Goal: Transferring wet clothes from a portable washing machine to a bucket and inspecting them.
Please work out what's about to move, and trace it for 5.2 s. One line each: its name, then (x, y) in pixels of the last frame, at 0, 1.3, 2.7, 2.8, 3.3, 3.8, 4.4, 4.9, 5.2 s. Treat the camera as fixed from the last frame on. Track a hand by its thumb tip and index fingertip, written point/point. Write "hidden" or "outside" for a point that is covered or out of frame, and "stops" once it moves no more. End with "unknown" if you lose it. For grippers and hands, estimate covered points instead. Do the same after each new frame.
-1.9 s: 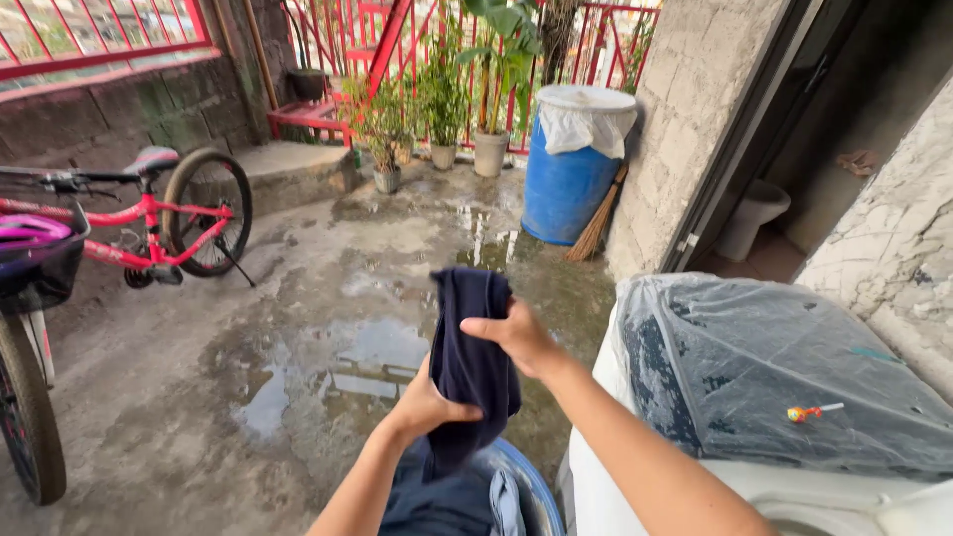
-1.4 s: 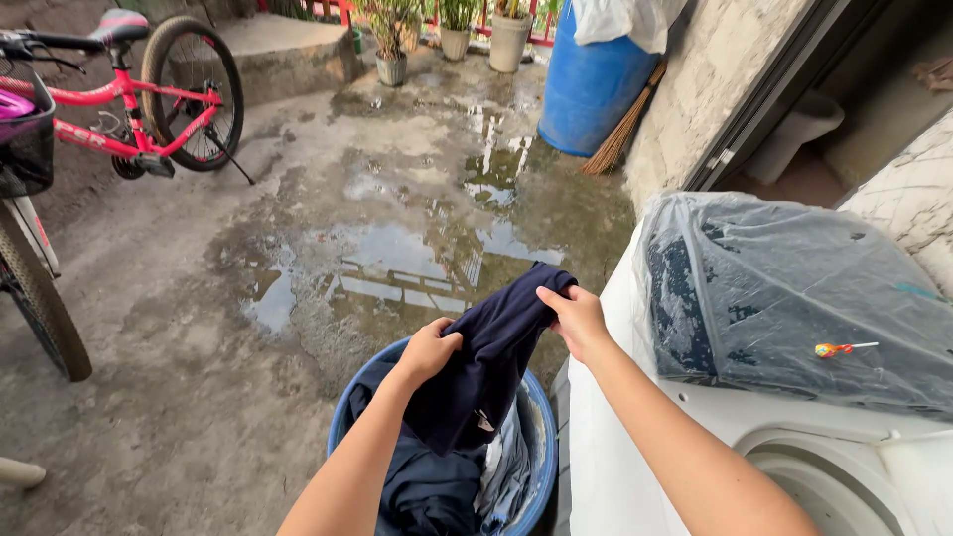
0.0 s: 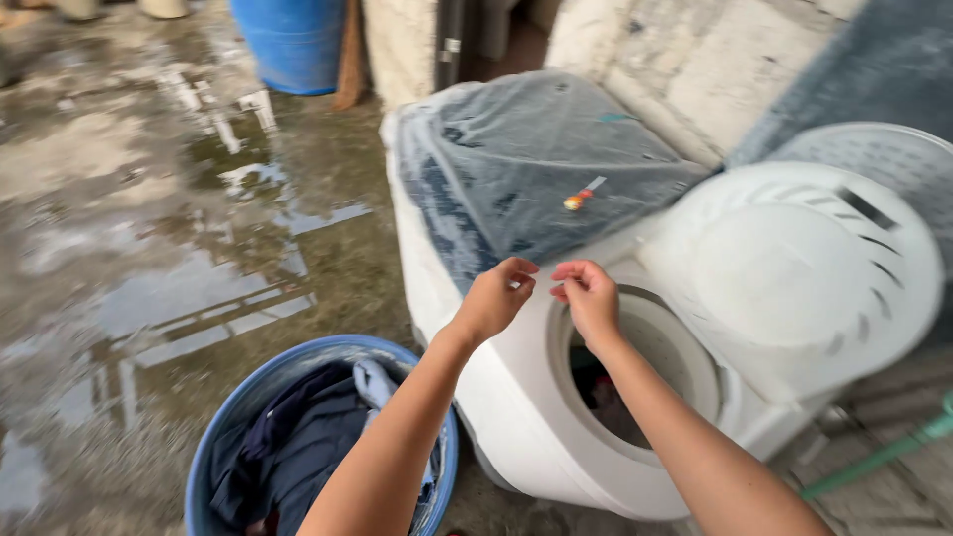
left hand: (532, 287)/(536, 273) (600, 322)/(600, 344) (621, 298)/(658, 331) (619, 296)/(659, 330) (608, 291)/(656, 325) (614, 293)/(657, 327) (627, 340)/(638, 331) (613, 346)/(617, 340) (611, 344)/(612, 332)
right hand: (571, 282)/(559, 271) (650, 365)/(652, 369) (647, 325)/(609, 330) (653, 326)/(622, 328) (620, 325)/(600, 337) (613, 329)/(600, 331) (609, 328)/(587, 328) (620, 334)/(611, 342) (620, 352)/(615, 353)

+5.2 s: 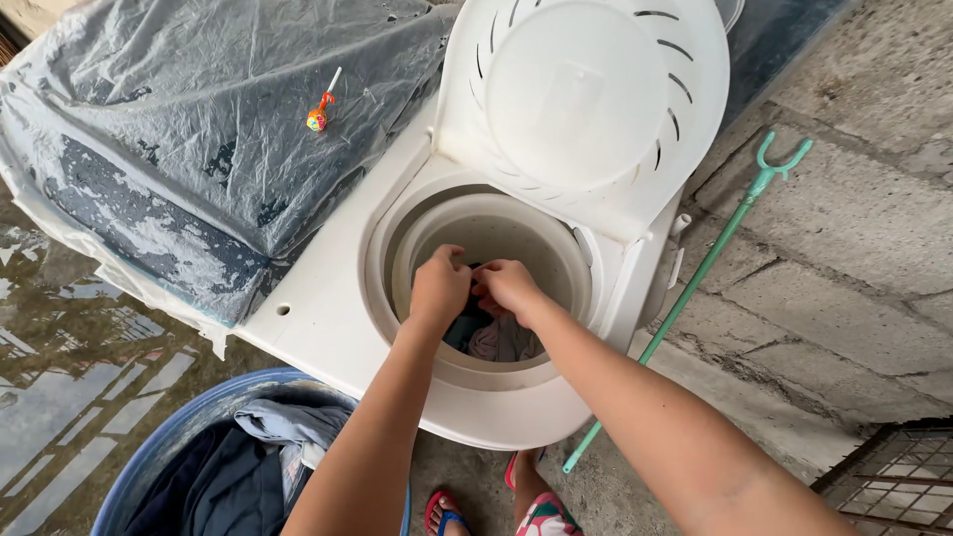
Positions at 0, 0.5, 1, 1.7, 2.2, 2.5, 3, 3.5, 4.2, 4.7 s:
pink, white and grey jersey: (502, 338) (488, 298) (478, 301) (495, 207) (498, 231) (569, 257) (740, 303) (752, 248) (850, 284) (768, 276)
left hand: (460, 271)/(459, 256) (461, 227)/(456, 224) (459, 217)/(456, 216) (475, 252)/(462, 200) (432, 156)/(437, 155) (436, 110)/(439, 101) outside outside outside outside
right hand: (473, 274)/(474, 274) (494, 267)/(488, 266) (494, 294)/(501, 286) (493, 245)/(475, 213) (514, 138)/(511, 91) (539, 63)/(581, 30) (587, 34)/(623, 72) (546, 113)/(572, 125) outside outside

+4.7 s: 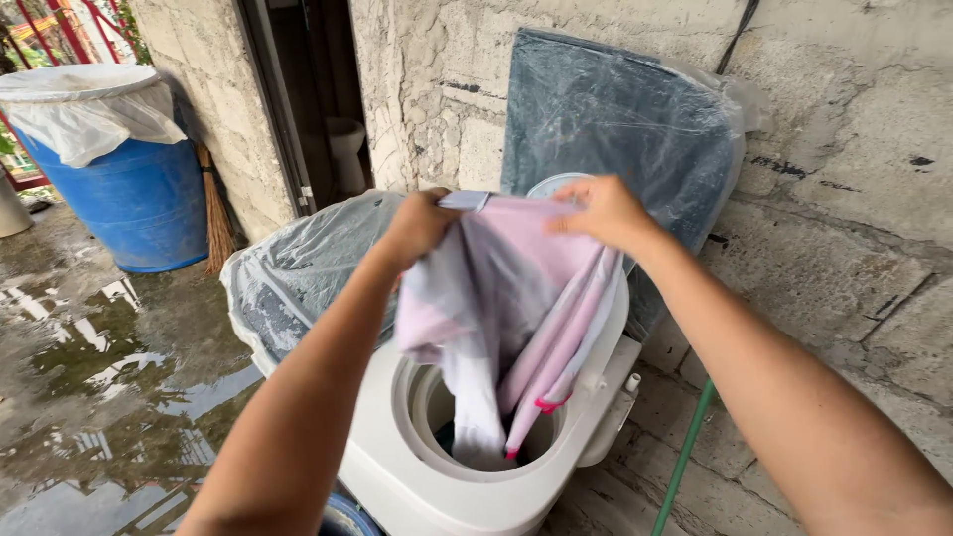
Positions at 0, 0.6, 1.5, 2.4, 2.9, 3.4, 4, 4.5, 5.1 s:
pink, white and grey jersey: (499, 298) (483, 323) (500, 296) (515, 326) (478, 315) (511, 344) (493, 343) stops
left hand: (465, 208)/(462, 204) (455, 198)/(462, 200) (489, 185)/(506, 196) (491, 224)/(497, 225) (414, 206)/(417, 200) (506, 226)/(504, 232) (435, 203)/(437, 207) stops
right hand: (545, 227)/(554, 200) (537, 279)/(541, 258) (536, 225)/(534, 213) (517, 243)/(527, 227) (541, 251)/(542, 251) (517, 232)/(516, 228) (557, 283)/(541, 276) (543, 270)/(537, 268) (544, 274)/(537, 270)

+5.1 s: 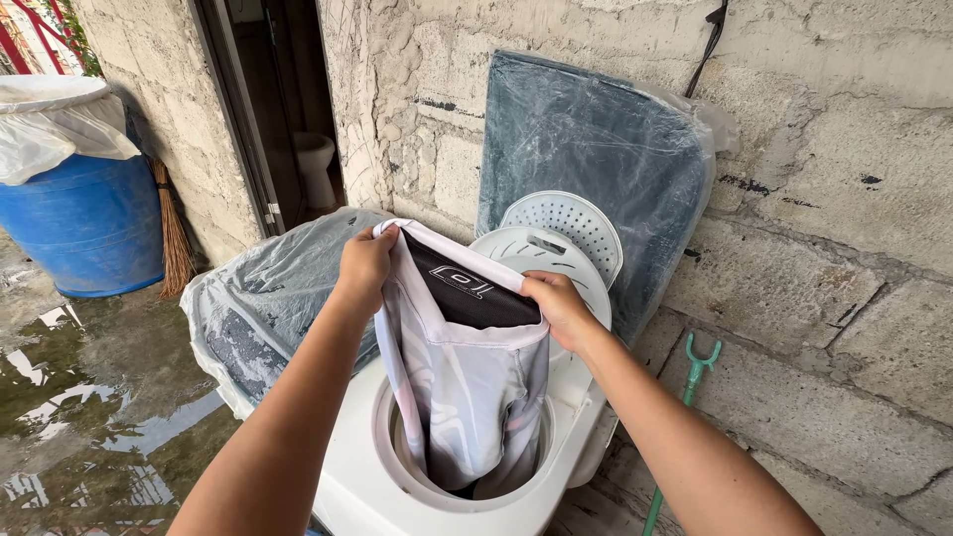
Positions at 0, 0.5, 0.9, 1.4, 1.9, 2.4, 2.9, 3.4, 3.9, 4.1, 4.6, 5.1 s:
pink, white and grey jersey: (468, 369) (444, 336) (447, 268) (457, 293) (466, 310) (471, 313) (460, 268) (448, 277) (455, 301) (459, 305) (454, 308) (485, 315)
left hand: (402, 226)/(404, 230) (343, 178)/(337, 190) (313, 75)/(309, 115) (352, 167)/(358, 167) (369, 125)/(426, 168) (491, 163)/(461, 154) (428, 84)/(412, 74) (411, 101)/(392, 86) (473, 135)/(448, 132) (461, 160)/(440, 156) (396, 147)/(374, 152) (320, 284)/(325, 329)
right hand: (520, 293)/(512, 288) (526, 292)/(521, 275) (574, 96)/(621, 125) (589, 115)/(578, 128) (542, 135)/(542, 145) (460, 223)/(510, 138) (463, 374)/(502, 361) (456, 358)/(485, 280) (423, 269)/(443, 244) (437, 299)/(447, 281) (451, 351)/(476, 302) (496, 270)/(520, 197)

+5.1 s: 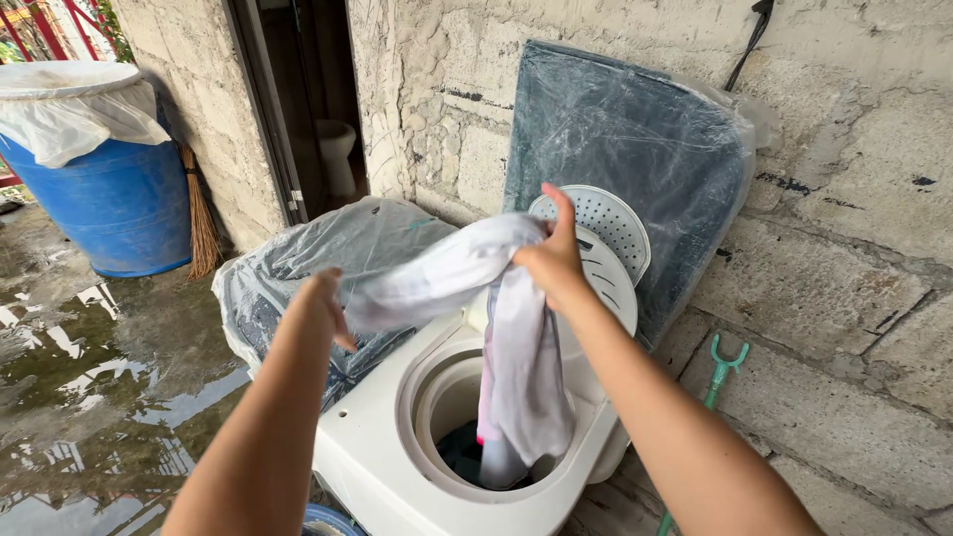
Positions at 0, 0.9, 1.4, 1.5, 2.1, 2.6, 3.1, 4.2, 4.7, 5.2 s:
pink, white and grey jersey: (506, 305) (468, 284) (426, 274) (407, 276) (236, 427) outside outside outside stops
left hand: (341, 273)/(345, 317) (478, 228)/(445, 205) (421, 208)/(388, 193) (399, 212)/(365, 196) (117, 399)/(140, 388) outside outside outside/(209, 534) (450, 363)/(452, 349) (497, 379)/(499, 370)
right hand: (518, 260)/(544, 187) (444, 344)/(469, 280) (415, 370)/(437, 316) (403, 377)/(415, 343) (225, 434)/(237, 378) outside/(163, 514) outside (268, 499)/(260, 489) (475, 366)/(469, 354) (526, 394)/(523, 389)

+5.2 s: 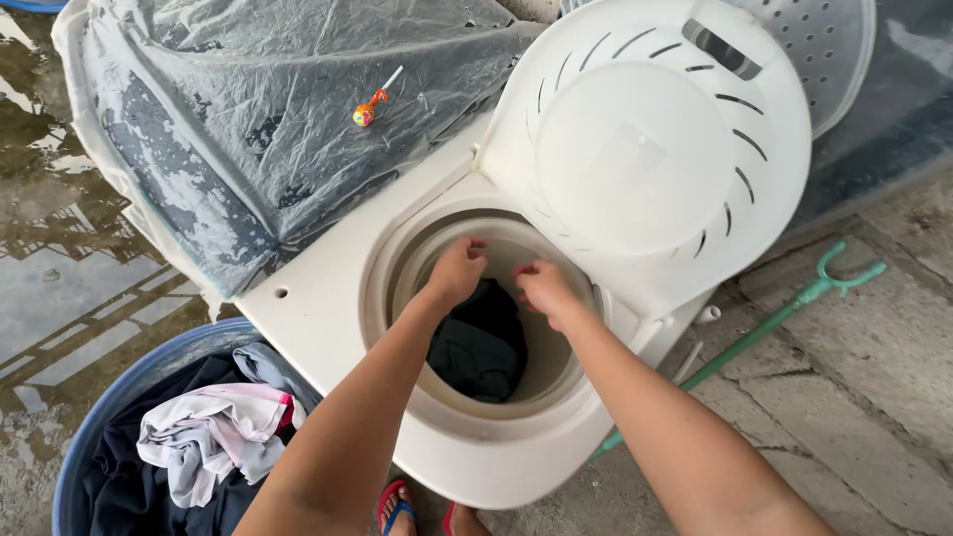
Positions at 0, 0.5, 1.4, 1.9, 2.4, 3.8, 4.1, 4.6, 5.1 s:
teal and navy garment: (479, 345) (473, 338) (487, 303) (514, 232) (583, 178) (543, 312) (524, 285) (576, 331) (543, 384)
left hand: (481, 261)/(485, 247) (473, 262)/(464, 256) (496, 306)/(459, 262) (508, 150)/(497, 164) outside (431, 136)/(448, 90) (384, 123)/(377, 98) (561, 265)/(565, 259) (625, 43)/(607, 38)
right hand: (515, 283)/(513, 274) (461, 320)/(458, 300) (490, 234)/(499, 237) (538, 134)/(545, 104) (529, 273)/(575, 230) (730, 98)/(722, 94) (730, 77)/(722, 89) (710, 50)/(697, 58) (582, 190)/(601, 145)

